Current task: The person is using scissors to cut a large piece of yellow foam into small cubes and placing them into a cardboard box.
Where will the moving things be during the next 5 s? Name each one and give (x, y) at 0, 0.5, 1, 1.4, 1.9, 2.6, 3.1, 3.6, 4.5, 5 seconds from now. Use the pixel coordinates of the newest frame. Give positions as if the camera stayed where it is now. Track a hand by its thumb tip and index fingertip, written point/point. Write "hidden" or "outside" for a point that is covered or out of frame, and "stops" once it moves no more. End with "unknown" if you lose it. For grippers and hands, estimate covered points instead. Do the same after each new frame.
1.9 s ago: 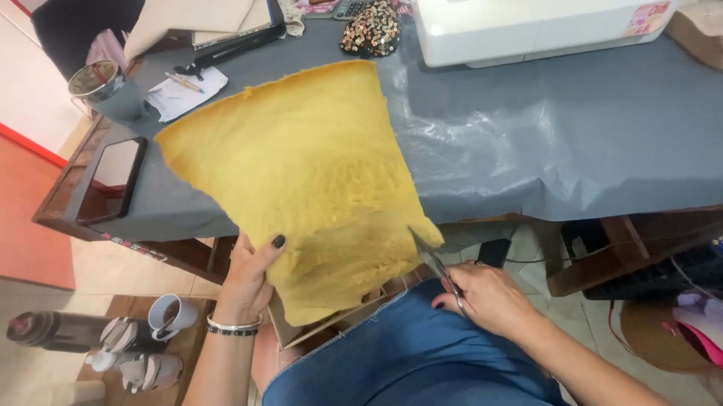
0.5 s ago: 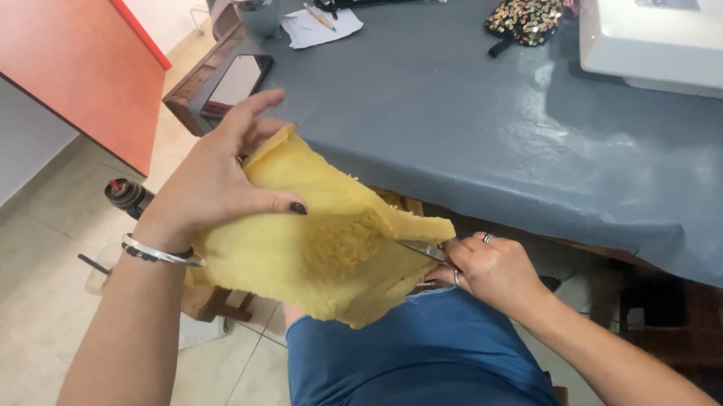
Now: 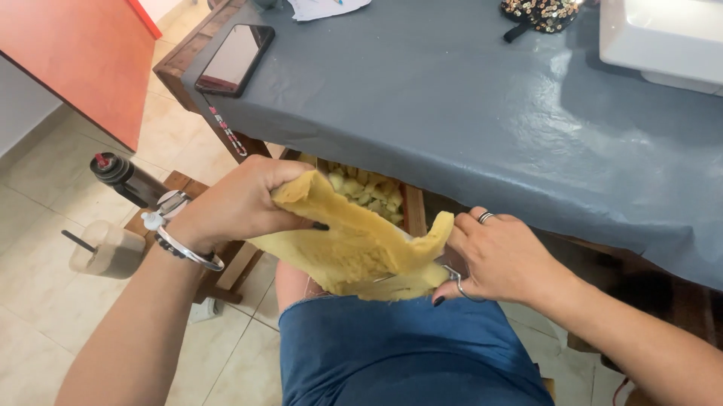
large yellow foam sheet: (345, 248) (350, 252) (341, 256) (361, 252) (361, 261) (367, 270) (353, 260) (362, 235) (344, 285) (335, 235)
metal scissors: (445, 271) (425, 260) (423, 249) (406, 242) (409, 257) (408, 238) (398, 224) (405, 205) (427, 237) (473, 258)
yellow foam strip: hidden hidden hidden hidden hidden hidden hidden hidden (434, 153) (449, 27)
left hand: (327, 224)/(330, 202) (315, 230)/(323, 203) (317, 227)/(301, 215) (337, 239)/(319, 219) (352, 243)/(327, 233) (355, 242)/(343, 231) (337, 237)/(333, 219) (302, 220)/(364, 212) (345, 261)/(427, 199) (357, 181)/(440, 73)
right hand: (430, 301)/(456, 243) (418, 297)/(451, 261) (424, 293)/(450, 257) (417, 274)/(444, 237) (415, 300)/(424, 235) (407, 284)/(428, 229) (403, 265)/(427, 232) (406, 236)/(443, 201) (448, 264)/(484, 235) (486, 328)/(516, 279)

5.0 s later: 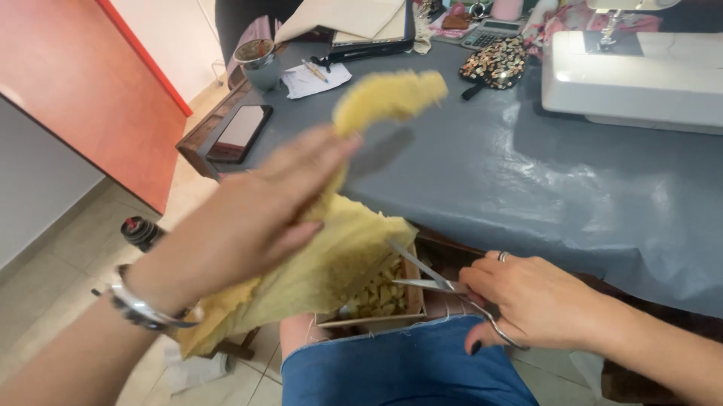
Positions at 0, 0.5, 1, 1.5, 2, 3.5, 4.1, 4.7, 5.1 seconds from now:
large yellow foam sheet: (311, 265) (429, 165) (507, 99) (472, 109) (464, 119) (434, 161) stops
metal scissors: (446, 286) outside (382, 87) (398, 129) (398, 133) (397, 306) (396, 305) (397, 307) (398, 313)
yellow foam strip: (367, 107) (350, 121) (341, 128) (303, 160) (334, 257) (362, 294) (366, 296) (371, 294) (364, 296)
right hand: (461, 352)/(488, 304) (701, 222)/(648, 249) (394, 114)/(413, 94) (405, 144)/(413, 126) (400, 148)/(411, 128) (394, 323)/(407, 335) (393, 325)/(407, 334) (395, 330)/(411, 339) (394, 332)/(411, 340)

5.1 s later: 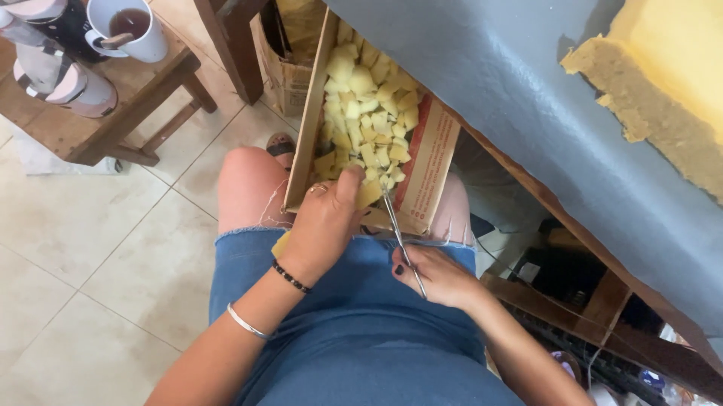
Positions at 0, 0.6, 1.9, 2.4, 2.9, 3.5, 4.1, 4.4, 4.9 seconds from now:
metal scissors: (399, 235) (410, 223) (403, 221) (393, 223) (399, 220) (395, 221) (391, 223) (392, 235) (394, 223)
left hand: (361, 210)/(359, 179) (333, 212)/(329, 190) (353, 205)/(357, 181) (372, 212)/(375, 198) (350, 204)/(348, 180) (366, 216)/(367, 184) (368, 214)/(371, 185) (351, 204)/(351, 183) (347, 209)/(351, 188)
right hand: (390, 262)/(401, 268) (402, 250)/(409, 265) (395, 254)/(403, 267) (385, 260)/(396, 266) (394, 253)/(401, 268) (385, 251)/(395, 265) (382, 254)/(391, 268) (390, 262)/(392, 272) (387, 254)/(396, 270)

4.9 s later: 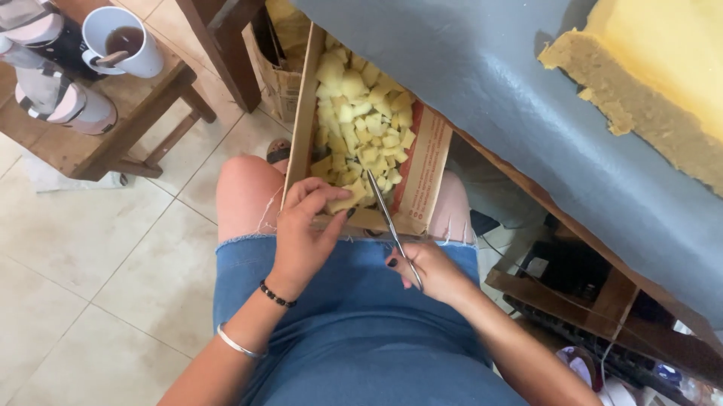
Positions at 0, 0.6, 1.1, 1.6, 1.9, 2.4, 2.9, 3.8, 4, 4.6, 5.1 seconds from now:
large yellow foam sheet: (656, 68) (656, 68) (656, 68) (656, 68) outside outside outside outside outside outside (254, 186)
metal scissors: (391, 226) (388, 230) (381, 232) (454, 273) (519, 347) outside outside outside outside hidden outside
yellow foam strip: (346, 197) (359, 205) hidden hidden hidden hidden hidden hidden hidden hidden hidden
left hand: (341, 214)/(344, 192) (346, 214)/(355, 197) (355, 214)/(364, 212) (425, 176)/(432, 162) (593, 89)/(645, 39) outside (614, 224)/(556, 149) (562, 227)/(510, 167) (522, 168)/(502, 98) unknown
right hand: (384, 257)/(395, 272) (381, 260)/(391, 274) (375, 262)/(390, 278) (429, 294)/(423, 303) (468, 343)/(453, 345) outside/(516, 399) outside/(540, 373) (574, 376)/(572, 346) outside/(609, 371) unknown

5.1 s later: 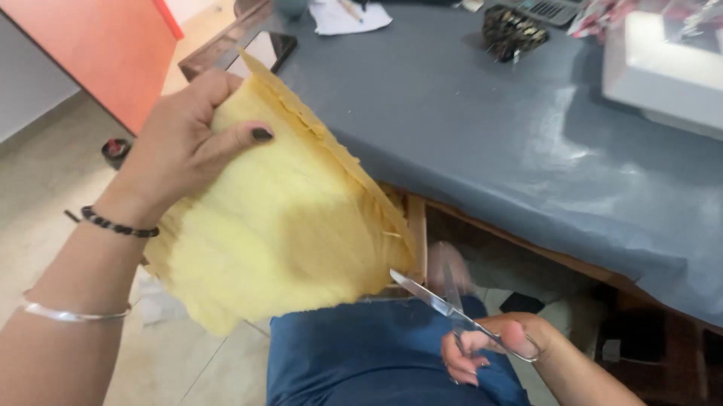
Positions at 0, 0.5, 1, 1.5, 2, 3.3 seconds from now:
large yellow foam sheet: (282, 214) (286, 257) (291, 258) (296, 258) (300, 249) (453, 86)
metal scissors: (450, 310) (393, 298) (389, 286) (394, 290) (404, 294) (636, 170)
left hand: (269, 126)/(259, 101) (273, 195)/(263, 191) (268, 197)/(260, 193) (285, 203)/(277, 195) (288, 199)/(279, 188) (552, 200)/(558, 110)
right hand: (515, 329)/(471, 365) (384, 333)/(404, 314) (388, 317)/(411, 311) (390, 326)/(411, 309) (392, 312)/(415, 306) (506, 216)/(534, 210)

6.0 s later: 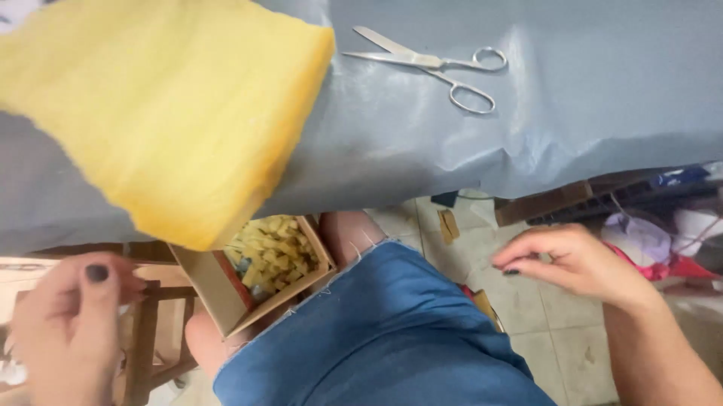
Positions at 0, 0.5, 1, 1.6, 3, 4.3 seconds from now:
large yellow foam sheet: (169, 96) (192, 90) (217, 130) (105, 174) (95, 336) (142, 334)
metal scissors: (429, 63) (437, 67) (439, 62) (463, 157) (276, 316) (267, 307)
left hand: (107, 271)/(126, 272) (185, 197)/(196, 216) (299, 230)/(309, 202) (285, 277)/(251, 210) (231, 328)/(216, 306) (247, 340)/(239, 314)
right hand: (507, 277)/(488, 255) (484, 101)/(471, 86) (490, 98)/(475, 61) (478, 210)/(476, 198) (285, 341)/(299, 337) (271, 338)/(290, 318)

